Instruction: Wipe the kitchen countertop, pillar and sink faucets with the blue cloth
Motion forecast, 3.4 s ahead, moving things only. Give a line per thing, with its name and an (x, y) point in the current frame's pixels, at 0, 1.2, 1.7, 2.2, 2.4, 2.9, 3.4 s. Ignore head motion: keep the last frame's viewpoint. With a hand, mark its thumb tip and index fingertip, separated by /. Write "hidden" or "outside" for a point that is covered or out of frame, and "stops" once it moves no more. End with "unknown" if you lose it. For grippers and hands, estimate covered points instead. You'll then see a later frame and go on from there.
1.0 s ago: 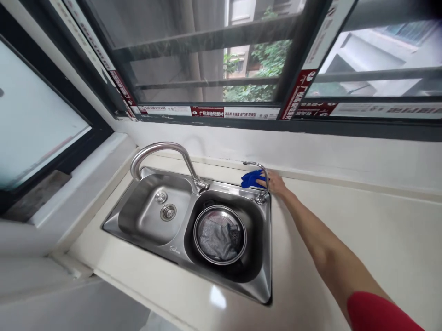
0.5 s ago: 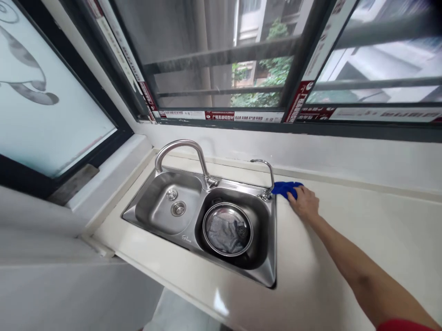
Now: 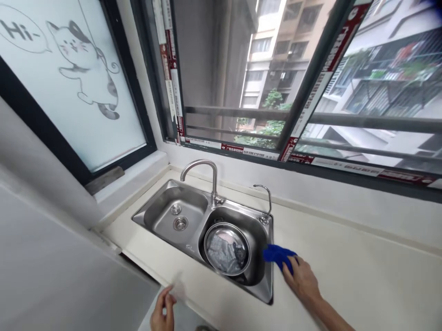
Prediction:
blue cloth: (279, 256) (225, 192) (202, 186) (224, 192) (234, 196) (241, 208) (206, 216)
right hand: (283, 264)/(283, 258) (225, 192)/(224, 191) (206, 185)/(206, 183) (229, 195)/(224, 190) (239, 199)/(236, 194) (244, 213)/(244, 209) (212, 222)/(209, 213)

